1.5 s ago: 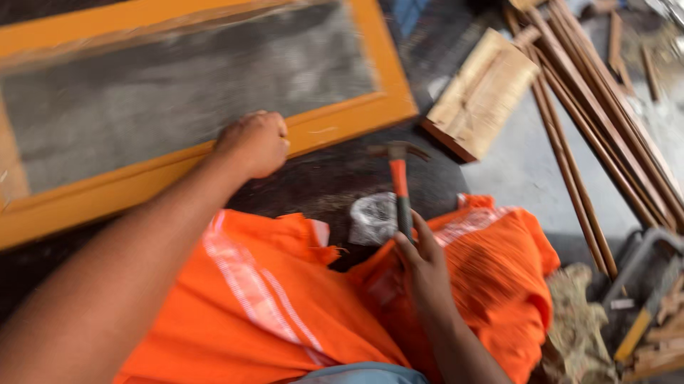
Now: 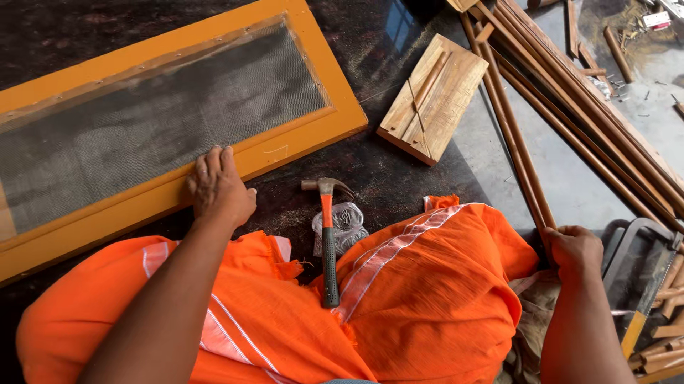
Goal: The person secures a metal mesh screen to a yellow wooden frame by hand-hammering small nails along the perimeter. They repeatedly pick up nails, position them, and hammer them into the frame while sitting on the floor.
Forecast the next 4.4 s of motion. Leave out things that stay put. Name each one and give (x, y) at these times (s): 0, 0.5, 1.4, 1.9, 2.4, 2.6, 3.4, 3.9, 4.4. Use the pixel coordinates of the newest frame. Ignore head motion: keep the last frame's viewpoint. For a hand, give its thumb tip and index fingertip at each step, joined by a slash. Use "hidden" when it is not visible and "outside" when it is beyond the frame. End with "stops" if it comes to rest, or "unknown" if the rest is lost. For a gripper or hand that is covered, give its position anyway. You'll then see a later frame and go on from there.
claw hammer with orange and black handle: (327, 229) (327, 229) (327, 229) (327, 229) (327, 229) (327, 229) (327, 229) (327, 271) (392, 227)
long yellow wooden beading strip: (517, 144) (609, 91) (156, 97) (130, 92) (159, 103) (165, 104) (149, 108) stops
yellow wooden frame with mesh screen: (155, 133) (169, 137) (162, 162) stops
left hand: (253, 190)/(224, 145) (250, 202)/(232, 162) (193, 109)/(195, 98) (164, 105)/(158, 91) (154, 103)/(159, 101) (154, 101)/(159, 97) (175, 115)/(169, 97) (286, 207)/(280, 198) (333, 242)/(329, 244)
right hand: (547, 228)/(554, 235) (611, 209)/(608, 202) (354, 108)/(349, 94) (319, 71)/(313, 68) (336, 88)/(336, 86) (342, 92)/(341, 88) (388, 211)/(391, 212) (324, 289)/(338, 239) (391, 238)/(386, 233)

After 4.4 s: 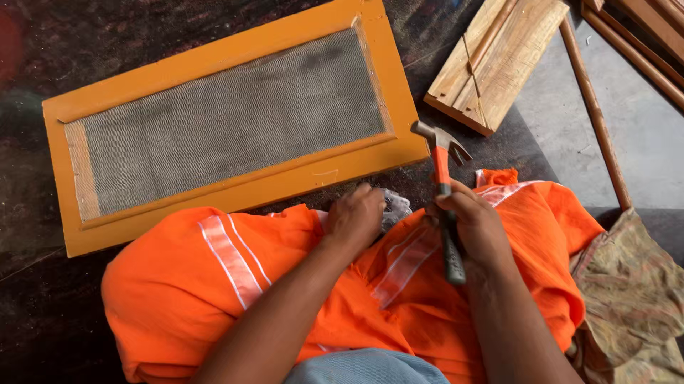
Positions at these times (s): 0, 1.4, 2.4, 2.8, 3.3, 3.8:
claw hammer with orange and black handle: (444, 190) (421, 195) (410, 130) (386, 41) (362, 31) (364, 45)
small metal nail: hidden (326, 56) (337, 31) (336, 30) (335, 33) (335, 36)
left hand: (381, 205)/(378, 207) (328, 68)/(327, 59) (346, 41)/(336, 24) stops
right hand: (442, 201)/(437, 196) (418, 204)/(405, 188) (400, 158)/(409, 129) (387, 78)/(393, 34) (366, 72)/(360, 25) (371, 81)/(369, 36)

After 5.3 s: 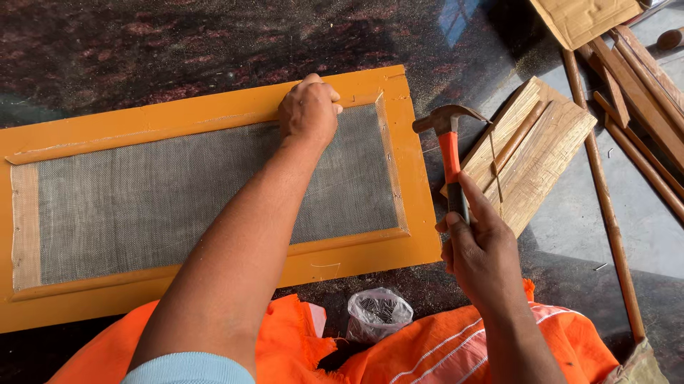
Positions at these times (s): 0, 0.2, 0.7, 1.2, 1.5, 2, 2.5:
claw hammer with orange and black handle: (452, 179) (449, 178) (422, 155) (380, 126) (396, 105) (383, 139) (411, 152)
long yellow wooden beading strip: (198, 127) (196, 125) (197, 125) (193, 132) (187, 131) (189, 135) (181, 137)
right hand: (453, 216)/(462, 178) (446, 219)/(460, 176) (419, 194)/(435, 154) (393, 168)/(391, 117) (403, 159)/(408, 115) (401, 182)/(397, 139) (435, 205)/(421, 160)

